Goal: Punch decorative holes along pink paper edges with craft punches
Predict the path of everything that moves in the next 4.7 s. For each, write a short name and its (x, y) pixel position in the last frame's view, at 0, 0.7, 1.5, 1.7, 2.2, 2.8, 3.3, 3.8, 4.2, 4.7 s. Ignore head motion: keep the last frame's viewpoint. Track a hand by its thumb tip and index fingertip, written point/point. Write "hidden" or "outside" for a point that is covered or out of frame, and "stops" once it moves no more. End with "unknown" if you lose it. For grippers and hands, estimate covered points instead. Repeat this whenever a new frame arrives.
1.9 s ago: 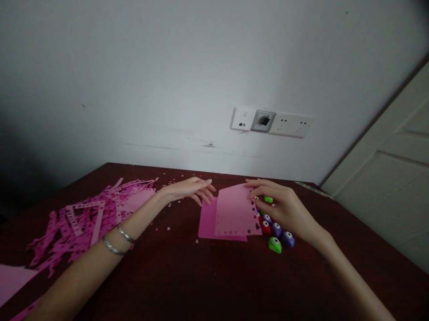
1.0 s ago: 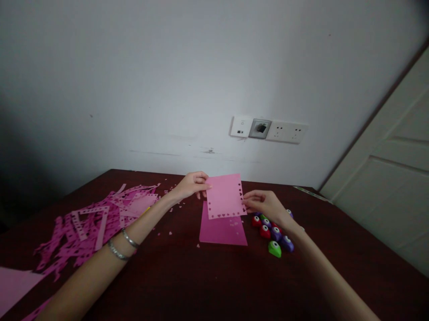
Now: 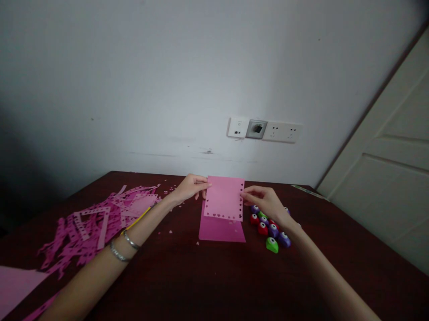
light pink paper with punched edges: (225, 198) (233, 206) (260, 216) (261, 216) (263, 216) (256, 215) (238, 210) (227, 208) stops
dark pink square paper sheet: (222, 227) (222, 227) (222, 223) (222, 224) (223, 228) (130, 176) hidden (212, 210) (216, 207) (219, 204)
left hand: (213, 186)/(211, 190) (206, 201)/(209, 197) (209, 210)/(207, 204) (210, 209)/(209, 204) (209, 207)/(211, 205) (140, 152)/(138, 149) (203, 184)/(205, 182) (213, 189)/(214, 185) (214, 200)/(213, 192) (215, 200)/(214, 189)
right hand: (241, 194)/(240, 196) (247, 202)/(248, 203) (279, 213)/(278, 214) (280, 212)/(279, 214) (283, 213)/(282, 214) (276, 212)/(275, 214) (254, 205)/(254, 206) (240, 202)/(242, 203) (235, 207)/(240, 200) (235, 210)/(235, 201)

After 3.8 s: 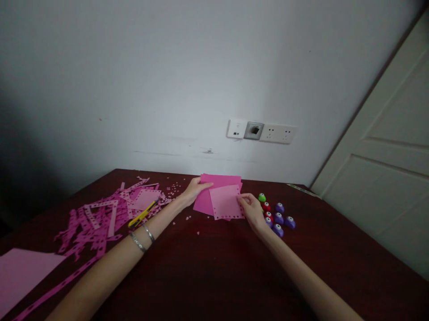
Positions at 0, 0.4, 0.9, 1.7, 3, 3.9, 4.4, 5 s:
light pink paper with punched edges: (226, 202) (226, 200) (226, 200) (250, 179) (247, 191) (227, 207) (226, 203) (218, 221)
dark pink square paper sheet: (214, 189) (217, 189) (219, 190) (242, 169) (239, 181) (221, 197) (223, 193) (214, 216)
left hand: (213, 184)/(214, 181) (214, 194)/(213, 188) (215, 194)/(214, 185) (226, 216)/(232, 209) (194, 209)/(193, 198) (209, 199)/(213, 193) (213, 201)/(213, 191) (204, 220)/(208, 217)
right hand: (238, 196)/(239, 198) (233, 201)/(238, 195) (234, 204)/(234, 196) (256, 184)/(258, 183) (255, 194)/(257, 192) (236, 213)/(237, 205) (235, 207)/(236, 204) (230, 220)/(225, 213)

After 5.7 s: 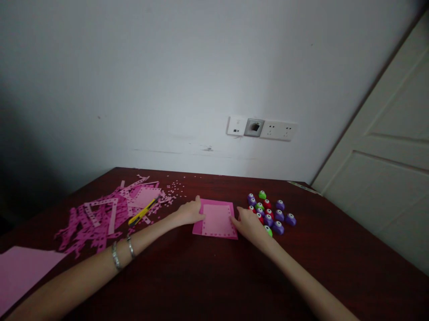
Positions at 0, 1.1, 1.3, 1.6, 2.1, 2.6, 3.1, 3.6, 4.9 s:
light pink paper with punched edges: (218, 220) (217, 222) (217, 222) (217, 222) (217, 222) (217, 222) (217, 222) (220, 218) (225, 212)
dark pink square paper sheet: (214, 217) (213, 218) (213, 218) (213, 218) (213, 218) (213, 218) (213, 218) (217, 216) (224, 211)
bunch of colorful craft punches: (269, 213) (268, 202) (260, 195) (245, 185) (222, 176) (222, 175) (221, 180) stops
left hand: (204, 216)/(199, 196) (261, 223)/(259, 194) (255, 214)/(255, 189) (241, 204)/(242, 182) (220, 192)/(219, 174) (213, 182)/(210, 170) (197, 203)/(198, 198) (207, 211)/(206, 202) (216, 201)/(216, 197)
right hand: (233, 217)/(234, 213) (266, 219)/(277, 192) (259, 211)/(267, 185) (244, 201)/(250, 178) (223, 190)/(230, 170) (225, 191)/(232, 170) (233, 209)/(227, 205) (234, 235)/(229, 215) (235, 215)/(239, 202)

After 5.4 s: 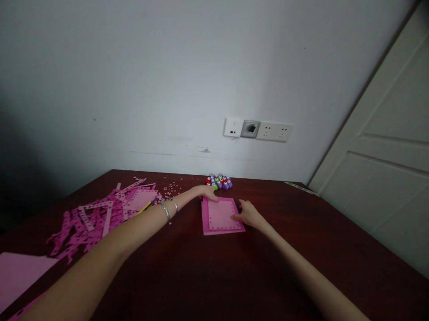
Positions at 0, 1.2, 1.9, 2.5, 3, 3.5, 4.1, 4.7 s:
light pink paper with punched edges: (223, 214) (230, 199) (236, 190) (247, 189) (229, 213) (227, 217) stops
dark pink square paper sheet: (221, 214) (224, 192) (233, 184) (243, 185) (225, 210) stops
yellow utility knife: (143, 209) (143, 209) (143, 209) (143, 209) (143, 209) (143, 209) (141, 204) (237, 205)
left hand: (218, 203)/(214, 199) (217, 194)/(218, 186) (214, 196)/(215, 187) (224, 218)/(227, 207) (188, 198)/(192, 195) unknown
right hand: (233, 217)/(236, 204) (233, 200)/(234, 194) (242, 195)/(243, 191) (254, 196)/(255, 191) (238, 216)/(236, 211) (235, 217)/(238, 216) (239, 207)/(239, 199) (236, 203)/(231, 205)

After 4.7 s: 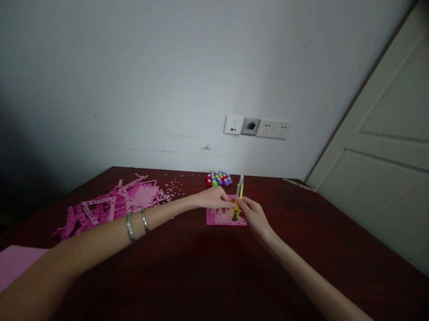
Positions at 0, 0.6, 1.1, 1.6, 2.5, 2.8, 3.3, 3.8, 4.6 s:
light pink paper with punched edges: (227, 215) (228, 212) (232, 216) (227, 243) (237, 265) stops
yellow utility knife: (238, 200) (263, 208) (278, 214) (271, 227) (259, 250) (255, 247) (252, 244) (250, 241) (251, 249)
left hand: (234, 204)/(226, 209) (224, 208)/(222, 200) (225, 211)/(222, 210) (227, 259)/(231, 238) (233, 274)/(243, 245) (233, 275)/(242, 244) (232, 276)/(241, 244) (234, 274)/(242, 239) (235, 274)/(244, 241)
right hand: (237, 198)/(232, 199) (262, 207)/(255, 209) (278, 212)/(268, 209) unknown

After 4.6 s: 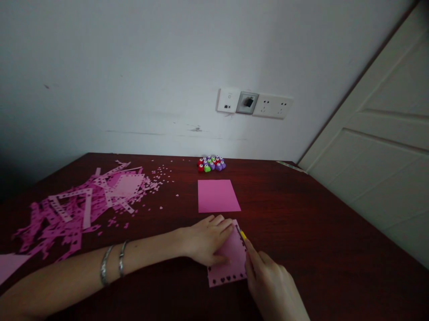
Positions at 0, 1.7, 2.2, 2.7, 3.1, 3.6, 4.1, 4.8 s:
light pink paper with punched edges: (228, 252) (228, 253) (229, 253) (217, 252) (219, 250) (224, 244) stops
yellow utility knife: (245, 239) hidden hidden (279, 258) (269, 250) (246, 236) (243, 232) (241, 232)
left hand: (227, 263)/(237, 228) (231, 265)/(236, 228) (231, 265)/(236, 227) (217, 248)/(226, 239) (218, 259)/(224, 238) (225, 252)/(229, 226) (225, 252)/(230, 223) (225, 252)/(232, 223)

